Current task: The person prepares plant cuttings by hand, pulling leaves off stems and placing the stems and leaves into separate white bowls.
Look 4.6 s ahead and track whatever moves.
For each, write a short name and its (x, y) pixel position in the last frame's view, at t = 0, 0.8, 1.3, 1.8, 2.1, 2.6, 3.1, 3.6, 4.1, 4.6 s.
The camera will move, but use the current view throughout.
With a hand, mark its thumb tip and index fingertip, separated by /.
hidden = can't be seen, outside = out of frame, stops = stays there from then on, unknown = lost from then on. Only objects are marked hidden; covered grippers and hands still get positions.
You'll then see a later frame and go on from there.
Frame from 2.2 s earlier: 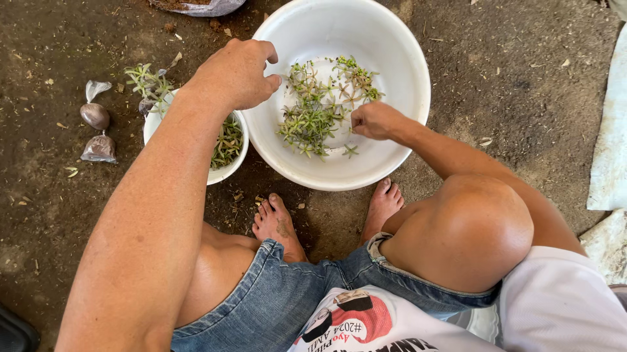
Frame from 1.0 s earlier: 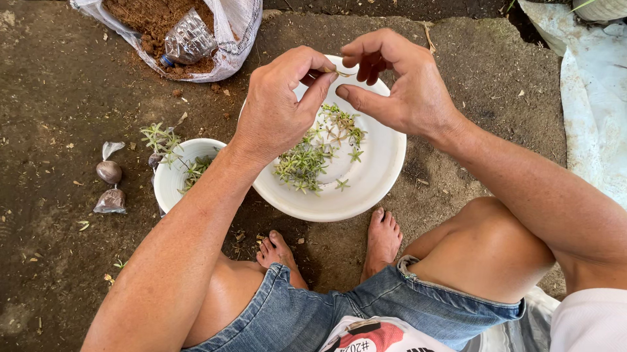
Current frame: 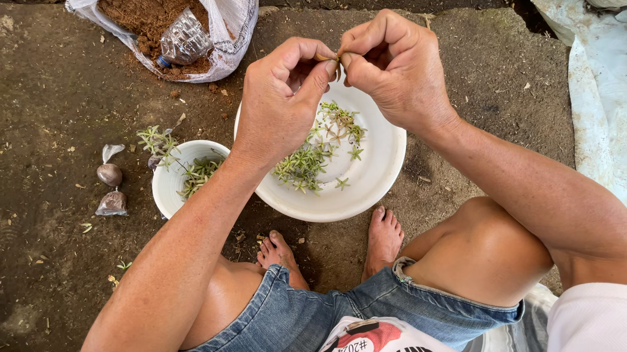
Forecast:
small yellow-green cutting: (337, 62) (327, 58) (321, 74) (209, 139) hidden hidden hidden hidden hidden hidden
green star-shaped cutting: (355, 154) (355, 154) (355, 154) (355, 154) (355, 154) (345, 156) (327, 138) (299, 110) (312, 104) (321, 99)
left hand: (331, 67)/(333, 61) (325, 67)/(313, 66) (314, 79)/(303, 74) (206, 147)/(203, 144) (182, 171)/(197, 146) (230, 153)/(224, 134) (252, 144)/(247, 124) (310, 102)/(308, 83) (319, 96)/(314, 91) (320, 96)/(320, 90)
right hand: (346, 58)/(357, 57) (340, 64)/(336, 54) (337, 52)/(331, 58) (339, 122)/(346, 123) (346, 146)/(348, 144) (358, 157)/(356, 154) (340, 135)/(338, 135) (325, 92)/(323, 94) (329, 89)/(330, 88) (339, 89)/(337, 88)

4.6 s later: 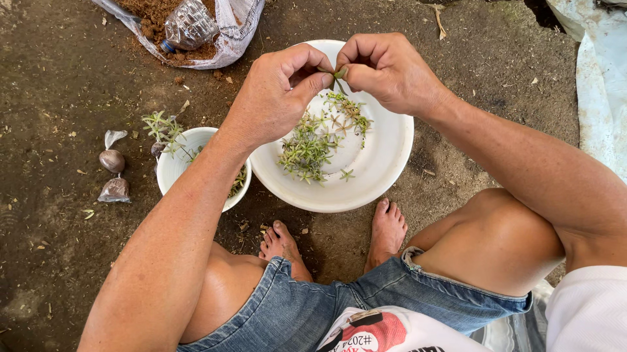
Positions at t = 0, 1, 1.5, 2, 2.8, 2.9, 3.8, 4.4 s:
green star-shaped cutting: (338, 76) (327, 60) (333, 48) (336, 48) (329, 46) (330, 47) (305, 83) hidden
left hand: (328, 82)/(328, 76) (321, 66)/(319, 63) (329, 62)/(320, 58) (328, 63)/(317, 57) (321, 57)/(310, 54) (321, 56)/(311, 54) (295, 75)/(289, 70) (188, 162)/(204, 147)
right hand: (347, 75)/(346, 75) (332, 67)/(334, 60) (339, 54)/(344, 53) (341, 49)/(349, 39) (334, 56)/(331, 46) (333, 59)/(330, 47) (345, 50)/(342, 57) (357, 145)/(358, 141)

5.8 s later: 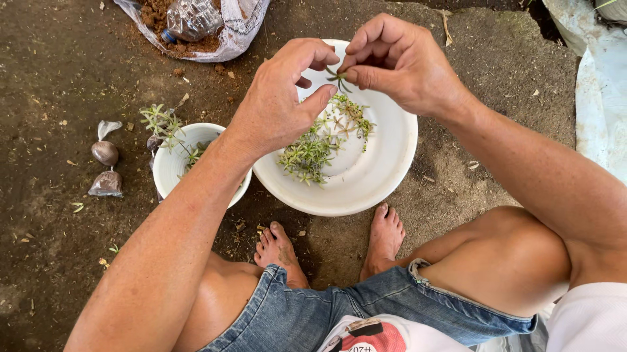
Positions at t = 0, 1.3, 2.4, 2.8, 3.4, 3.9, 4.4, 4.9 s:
green star-shaped cutting: (339, 78) (345, 75) (356, 57) (355, 56) (349, 55) (347, 56) (345, 61) (295, 94)
left hand: (333, 91)/(335, 56) (335, 73)/(333, 68) (348, 61)/(345, 55) (347, 61)/(343, 61) (342, 66)/(328, 66) (338, 69)/(326, 65) (336, 72)/(329, 64) (286, 90)/(285, 81)
right hand: (351, 75)/(353, 54) (355, 92)/(352, 81) (362, 64)/(372, 60) (364, 53)/(365, 46) (358, 56)/(362, 44) (355, 58)/(356, 49) (348, 69)/(345, 55) (349, 72)/(349, 77)

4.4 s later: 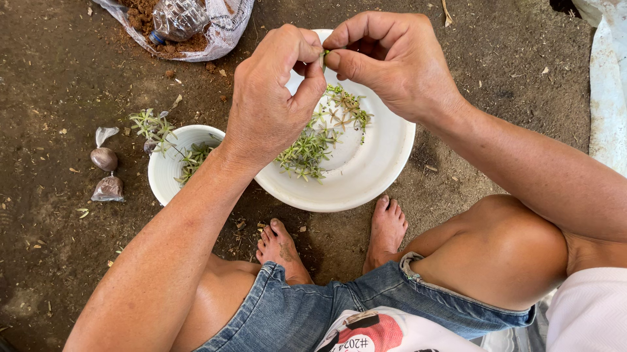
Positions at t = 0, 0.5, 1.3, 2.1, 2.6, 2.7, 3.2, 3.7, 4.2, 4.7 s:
green star-shaped cutting: (324, 56) (280, 91) hidden hidden hidden hidden hidden hidden hidden hidden
small brownish cutting: hidden hidden hidden (312, 77) (337, 12) (353, 9) outside outside outside outside
left hand: (319, 66)/(310, 59) (272, 87)/(270, 77) (204, 153)/(200, 141) (286, 108)/(282, 100) (328, 18)/(332, 15) (346, 21)/(345, 6) (407, 10)/outside (370, 5)/outside outside outside
right hand: (331, 63)/(328, 48) (337, 63)/(338, 69) (346, 120)/(353, 120) (319, 81)/(320, 82) (350, 45)/(345, 32) (364, 44)/(361, 29) (443, 22)/outside (402, 23)/outside outside outside

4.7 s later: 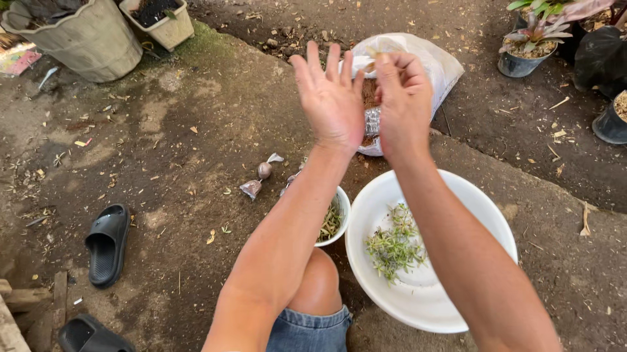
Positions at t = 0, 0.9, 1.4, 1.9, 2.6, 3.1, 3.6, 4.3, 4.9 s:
bunch of green cuttings: (394, 248) (394, 248) (394, 248) (391, 245) (416, 154) (417, 168) (397, 258) stops
left hand: (290, 63)/(312, 42) (370, 77)/(403, 86) (398, 106)/(399, 98) (369, 88)/(377, 85) (387, 97)/(396, 93) (417, 119)/(431, 128) unknown
right hand: (381, 61)/(378, 67) (378, 145)/(379, 139) (395, 100)/(396, 104) (392, 260)/(402, 239) (413, 169)/(413, 180) (419, 187)/(423, 191) (413, 253)/(416, 231) (385, 227)/(385, 227) (397, 211)/(403, 222)

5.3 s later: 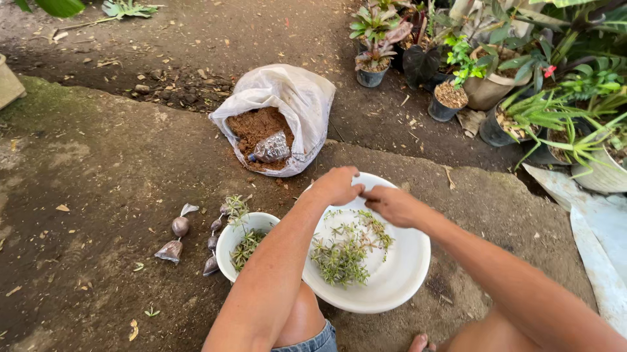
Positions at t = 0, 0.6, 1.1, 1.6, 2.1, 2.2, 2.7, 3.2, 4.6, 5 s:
pale green leafy cutting: hidden (419, 140) (419, 139) (418, 141) (409, 146) (407, 140) (407, 138) (406, 136) (406, 137) (326, 184)
left hand: (361, 190)/(356, 176) (410, 149)/(416, 120) (403, 144)/(417, 121) (415, 146)/(416, 145) (405, 147)/(405, 141) (406, 147)/(404, 142) (406, 146)/(405, 139) (407, 140)/(400, 140) (401, 141)/(397, 136) (321, 174)/(322, 175)
right hand: (367, 205)/(360, 195) (431, 144)/(420, 137) (435, 141)/(427, 135) (429, 144)/(417, 136) (407, 155)/(407, 140) (408, 154)/(408, 141) (413, 145)/(412, 141) (417, 142)/(414, 136) (415, 143)/(410, 138) (387, 175)/(388, 176)

